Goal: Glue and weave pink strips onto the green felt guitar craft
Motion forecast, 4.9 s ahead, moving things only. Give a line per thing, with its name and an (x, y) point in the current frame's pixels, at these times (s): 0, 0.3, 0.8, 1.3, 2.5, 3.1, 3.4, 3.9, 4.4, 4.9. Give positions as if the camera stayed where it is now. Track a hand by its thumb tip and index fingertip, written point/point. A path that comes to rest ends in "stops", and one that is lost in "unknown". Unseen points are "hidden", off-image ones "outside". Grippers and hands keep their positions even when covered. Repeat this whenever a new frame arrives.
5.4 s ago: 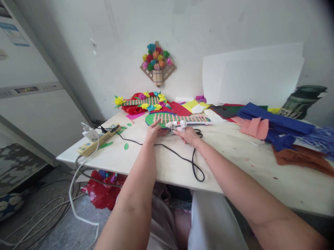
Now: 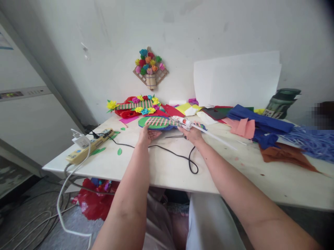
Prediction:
green and blue felt guitar craft: (166, 123) (166, 123) (166, 123) (166, 124) (165, 110) (164, 109) (163, 110) (164, 111) (166, 112) (167, 112)
white hot glue gun: (183, 123) (182, 124) (184, 124) (186, 125) (196, 127) (193, 124) (191, 123) stops

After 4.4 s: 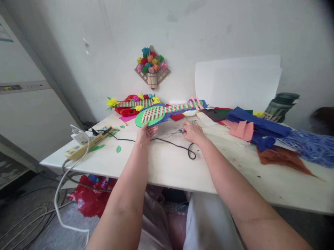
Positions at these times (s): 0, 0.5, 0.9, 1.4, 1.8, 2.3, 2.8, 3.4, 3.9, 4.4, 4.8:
green and blue felt guitar craft: (166, 111) (168, 111) (171, 114) (175, 117) (175, 117) (175, 118) (173, 121) (175, 122) stops
left hand: (147, 124)/(154, 123) (148, 124)/(154, 125) (150, 124)/(155, 127) (152, 124)/(156, 128) (153, 124)/(156, 128) (153, 124)/(156, 128) (149, 125)/(153, 128) (151, 127)/(146, 129) (165, 129)/(162, 129) (162, 127)/(161, 129) (162, 126)/(159, 129)
right hand: (185, 132)/(183, 133) (183, 131)/(181, 131) (177, 132)/(181, 133) (177, 131)/(181, 131) (176, 131)/(181, 130) (176, 130)/(181, 130) (174, 132)/(178, 127) (173, 133)/(176, 128) (173, 134)/(176, 130) (173, 134)/(176, 131) (173, 134)/(177, 133)

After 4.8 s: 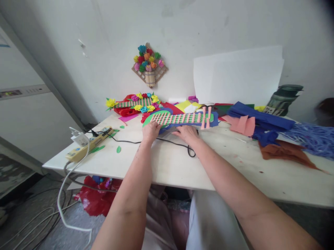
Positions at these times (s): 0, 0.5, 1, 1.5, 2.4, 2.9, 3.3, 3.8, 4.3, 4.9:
green and blue felt guitar craft: (175, 120) (175, 121) (174, 123) (174, 123) (174, 122) (171, 123) (173, 122) (176, 130) stops
left hand: (161, 125)/(159, 128) (162, 126)/(160, 129) (163, 126)/(161, 129) (145, 126)/(143, 124) (162, 128)/(162, 124) (157, 129)/(157, 124) stops
right hand: (172, 133)/(177, 131) (173, 133)/(179, 134) (171, 132)/(178, 132) (172, 129)/(178, 130) (172, 128)/(178, 130) (172, 129)/(178, 132) (168, 124)/(175, 132) (174, 121)/(175, 120) (179, 132)/(179, 131) (178, 130)/(179, 130)

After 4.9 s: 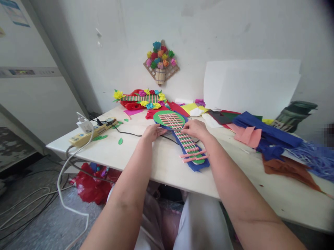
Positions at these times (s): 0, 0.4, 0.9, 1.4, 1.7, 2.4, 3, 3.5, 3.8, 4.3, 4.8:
green and blue felt guitar craft: (180, 133) (179, 133) (180, 133) (179, 133) (179, 133) (180, 130) (180, 128) stops
left hand: (160, 125)/(163, 124) (161, 125)/(163, 123) (164, 127)/(167, 126) (163, 126)/(167, 126) (163, 124)/(166, 124) (162, 123)/(163, 119) (165, 125)/(166, 121) stops

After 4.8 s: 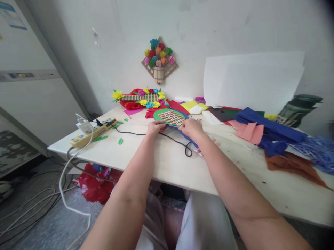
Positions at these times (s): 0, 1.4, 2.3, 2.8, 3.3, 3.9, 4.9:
left hand: (166, 125)/(166, 122) (163, 123)/(164, 119) (162, 125)/(165, 119) (162, 125)/(165, 119) (163, 125)/(164, 119) (162, 122)/(161, 117) (163, 126)/(164, 120)

